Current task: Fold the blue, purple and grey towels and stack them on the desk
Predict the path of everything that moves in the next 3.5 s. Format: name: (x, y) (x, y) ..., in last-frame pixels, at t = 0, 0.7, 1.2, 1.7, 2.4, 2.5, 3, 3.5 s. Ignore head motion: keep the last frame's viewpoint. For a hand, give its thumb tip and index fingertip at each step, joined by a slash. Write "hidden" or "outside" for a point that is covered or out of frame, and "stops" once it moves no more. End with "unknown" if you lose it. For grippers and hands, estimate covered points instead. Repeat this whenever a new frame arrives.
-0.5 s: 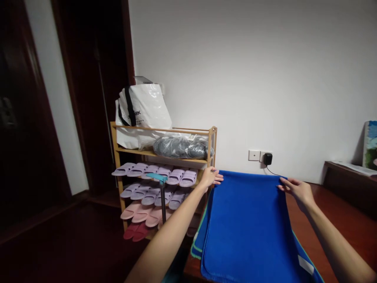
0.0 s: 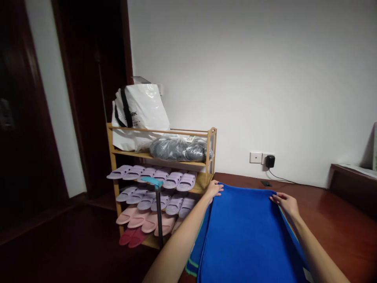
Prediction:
blue towel: (249, 237) (244, 232) (248, 251) stops
left hand: (224, 182)/(223, 182) (239, 201)/(238, 192) (230, 200)/(226, 193) (230, 204)/(225, 196) (230, 205)/(225, 196) (229, 203)/(224, 195) (241, 269)/(240, 236) unknown
right hand: (271, 194)/(273, 196) (246, 205)/(247, 197) (261, 208)/(264, 201) (265, 210)/(269, 202) (286, 277)/(280, 246) outside/(286, 251) (293, 282)/(285, 249) outside/(291, 264)

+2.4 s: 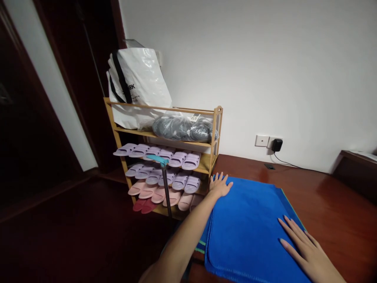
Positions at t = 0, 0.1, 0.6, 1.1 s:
left hand: (233, 183)/(228, 175) (232, 181)/(228, 173) (243, 237)/(244, 210) unknown
right hand: (282, 244)/(279, 220) (288, 248)/(284, 223) (288, 248)/(284, 222) (294, 265)/(289, 234)

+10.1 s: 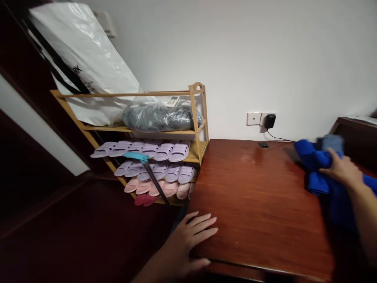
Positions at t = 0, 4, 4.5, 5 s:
purple towel: hidden (370, 162) (353, 164) (268, 221)
bunch of rolled blue and grey towels: (330, 173) (358, 183) stops
left hand: (207, 263)/(220, 231) (205, 258)/(219, 227) (202, 257)/(219, 228) (266, 277)/(268, 237)
right hand: (322, 163)/(335, 152) (363, 164)/outside (367, 177)/(366, 167) (286, 229)/(273, 210)

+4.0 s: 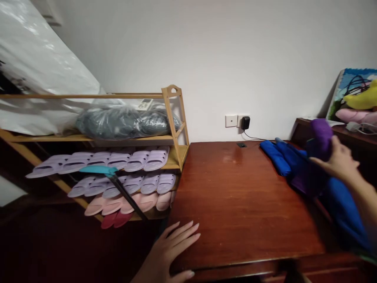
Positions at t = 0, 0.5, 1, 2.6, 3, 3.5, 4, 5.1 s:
purple towel: (318, 153) (313, 157) (246, 217) (240, 183) (238, 184) (243, 201) (248, 215) (257, 233)
left hand: (188, 273)/(201, 236) (185, 274)/(201, 237) (246, 275)/(246, 235) (233, 204)/(232, 197) (231, 200)/(227, 197) (237, 201)/(238, 205) (178, 217)/(183, 218) (197, 232)/(196, 210)
right hand: (314, 156)/(333, 144) (317, 166)/(316, 158) (262, 223)/(251, 207) (331, 189)/(328, 183) (300, 188)/(299, 184) (243, 198)/(243, 204) (303, 205)/(303, 207) (314, 204)/(310, 195)

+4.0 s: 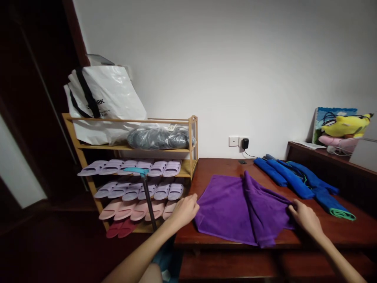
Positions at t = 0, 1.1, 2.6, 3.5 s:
purple towel: (244, 209) (253, 223) (246, 220) (249, 211)
bunch of rolled blue and grey towels: (299, 181) (299, 181) (299, 181) (293, 171)
left hand: (194, 204)/(197, 206) (208, 215)/(206, 203) (216, 199)/(215, 189) (213, 202)/(214, 190)
right hand: (289, 206)/(290, 210) (298, 207)/(298, 203) (310, 197)/(313, 195) (302, 178)/(314, 177)

